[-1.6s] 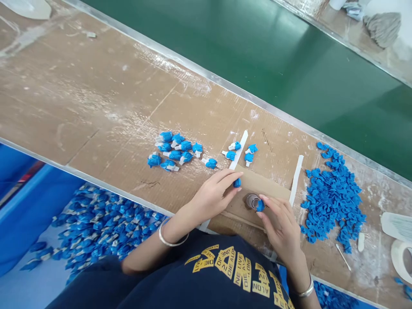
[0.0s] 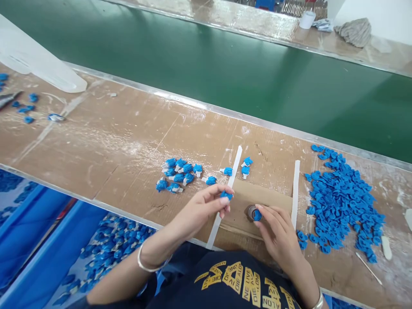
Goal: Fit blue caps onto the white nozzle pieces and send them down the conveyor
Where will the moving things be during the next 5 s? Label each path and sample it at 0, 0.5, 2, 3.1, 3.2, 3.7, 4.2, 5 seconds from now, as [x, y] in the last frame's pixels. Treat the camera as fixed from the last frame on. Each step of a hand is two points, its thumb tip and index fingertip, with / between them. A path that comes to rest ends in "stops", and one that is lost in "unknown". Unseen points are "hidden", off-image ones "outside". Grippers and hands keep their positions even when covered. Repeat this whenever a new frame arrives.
blue and white nozzle piece: [225, 197] [247, 217] hidden [198, 178] stops
blue and white nozzle piece: [227, 172] [227, 172] [227, 172] [239, 202] [239, 203] [240, 208] [257, 223] [245, 223]
blue cap: [256, 215] [276, 223] hidden hidden hidden hidden hidden hidden
blue cap: hidden hidden [312, 207] [307, 207] [306, 207] [256, 214] [272, 223] hidden
left hand: [230, 199]/[232, 196] [251, 225]/[250, 211] [206, 179]/[209, 175] [240, 207]/[240, 199] [240, 209]/[239, 200] [242, 212]/[241, 204] [260, 232]/[257, 218] [245, 226]/[241, 215]
right hand: [260, 223]/[255, 207] [280, 228]/[279, 211] [306, 215]/[304, 210] [306, 214]/[300, 207] [307, 213]/[302, 208] [259, 222]/[253, 209] [275, 233]/[276, 216] [280, 245]/[277, 228]

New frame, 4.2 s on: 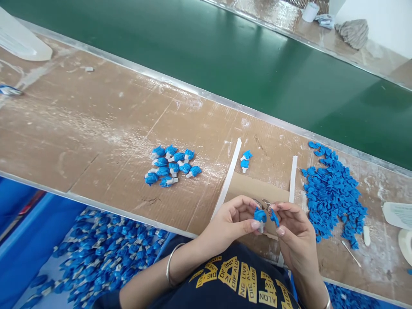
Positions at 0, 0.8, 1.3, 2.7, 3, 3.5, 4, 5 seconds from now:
blue and white nozzle piece: [260, 217] [246, 216] hidden [203, 172] stops
blue and white nozzle piece: [245, 166] [245, 166] [245, 166] [239, 210] [238, 213] [260, 226] [258, 234] hidden
blue cap: hidden hidden hidden [271, 219] [256, 209] [275, 227] [262, 232] hidden
left hand: [265, 226]/[258, 212] [247, 220]/[242, 209] [221, 171]/[224, 161] [236, 217]/[240, 201] [237, 222]/[242, 207] [267, 238]/[265, 221] [264, 242]/[260, 228] [244, 161]/[244, 158]
right hand: [278, 227]/[278, 210] [279, 238]/[279, 221] [296, 245]/[287, 234] [273, 226]/[275, 214] [259, 215]/[258, 203] [280, 233]/[278, 217] [266, 253]/[263, 233] unknown

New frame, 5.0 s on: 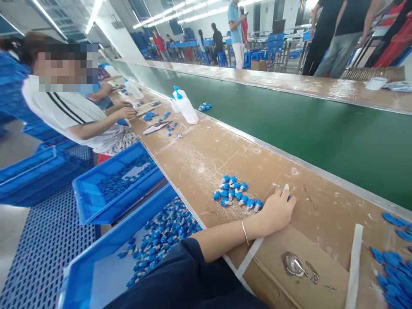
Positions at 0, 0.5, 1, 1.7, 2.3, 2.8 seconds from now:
blue and white nozzle piece: hidden [293, 201] [298, 206] [293, 212] [303, 271] [305, 289]
blue cap: hidden outside [365, 303] [304, 263] [329, 291] [309, 290]
left hand: [291, 206]/[291, 203] [296, 207]/[300, 205] [296, 206]/[301, 204] [292, 217]/[297, 209] [308, 286]/[306, 264] [312, 304]/[303, 281]

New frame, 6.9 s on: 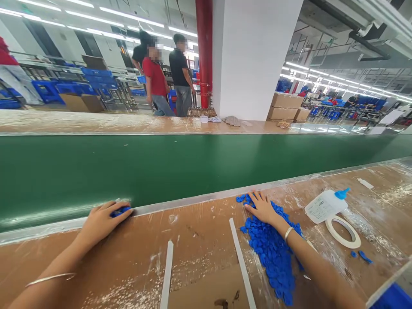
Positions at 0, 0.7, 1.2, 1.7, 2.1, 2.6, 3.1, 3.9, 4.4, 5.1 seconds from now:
bunch of nozzle pieces: hidden [166, 263] [164, 276] [169, 280] [140, 296] stops
blue cap: hidden hidden hidden hidden hidden hidden hidden hidden [259, 287] outside
right hand: [245, 206]/[248, 193] [252, 256]/[248, 234] [276, 300]/[269, 292] outside/[273, 292] outside outside outside [264, 305]/[259, 294] [265, 301]/[260, 287] outside

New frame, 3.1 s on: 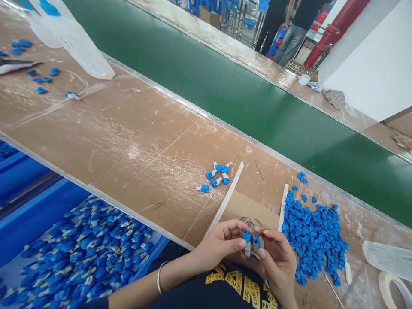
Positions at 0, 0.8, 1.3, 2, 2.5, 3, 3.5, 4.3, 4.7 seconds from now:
blue and white nozzle piece: [248, 240] [205, 188] [190, 174] stops
blue and white nozzle piece: [204, 188] [204, 188] [204, 188] [210, 191] [222, 204] [231, 221] [253, 241] [240, 239] [200, 188]
blue cap: hidden hidden [285, 239] [279, 257] [281, 255] [250, 228] [265, 241] hidden hidden
left hand: [250, 245]/[251, 237] [209, 194]/[207, 187] [194, 178]/[193, 169] [212, 194]/[213, 187] [224, 206]/[222, 200] [235, 223]/[233, 215] [255, 245]/[253, 236] [238, 239]/[238, 238] [201, 187]/[202, 186]
right hand: [262, 247]/[261, 235] [289, 251]/[288, 243] [286, 250]/[286, 240] [284, 272]/[276, 256] [279, 260]/[281, 250] [251, 236]/[252, 221] [267, 250]/[271, 231] [271, 254]/[267, 240] [284, 227]/[281, 222]

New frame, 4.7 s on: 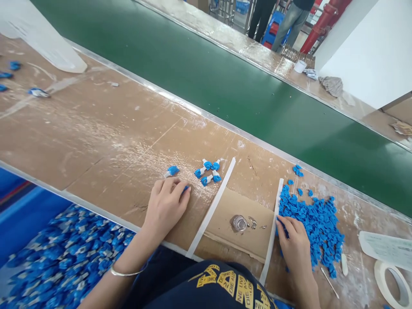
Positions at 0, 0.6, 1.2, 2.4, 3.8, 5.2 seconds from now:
blue and white nozzle piece: [199, 173] [200, 170] [212, 195] [204, 212] [237, 237] [174, 182]
blue and white nozzle piece: [205, 180] [205, 180] [205, 180] [205, 180] [205, 180] [197, 198]
blue cap: hidden [276, 222] [275, 223] [243, 227] [241, 235] hidden
left hand: [188, 187]/[190, 186] [202, 172]/[205, 168] [211, 197]/[214, 195] [199, 214]/[204, 209] [241, 243]/[238, 231] [194, 209]/[205, 204]
right hand: [278, 223]/[275, 218] [280, 228]/[276, 223] [276, 227]/[273, 227] [244, 234]/[242, 225] [243, 263]/[245, 238] [276, 238]/[272, 235]

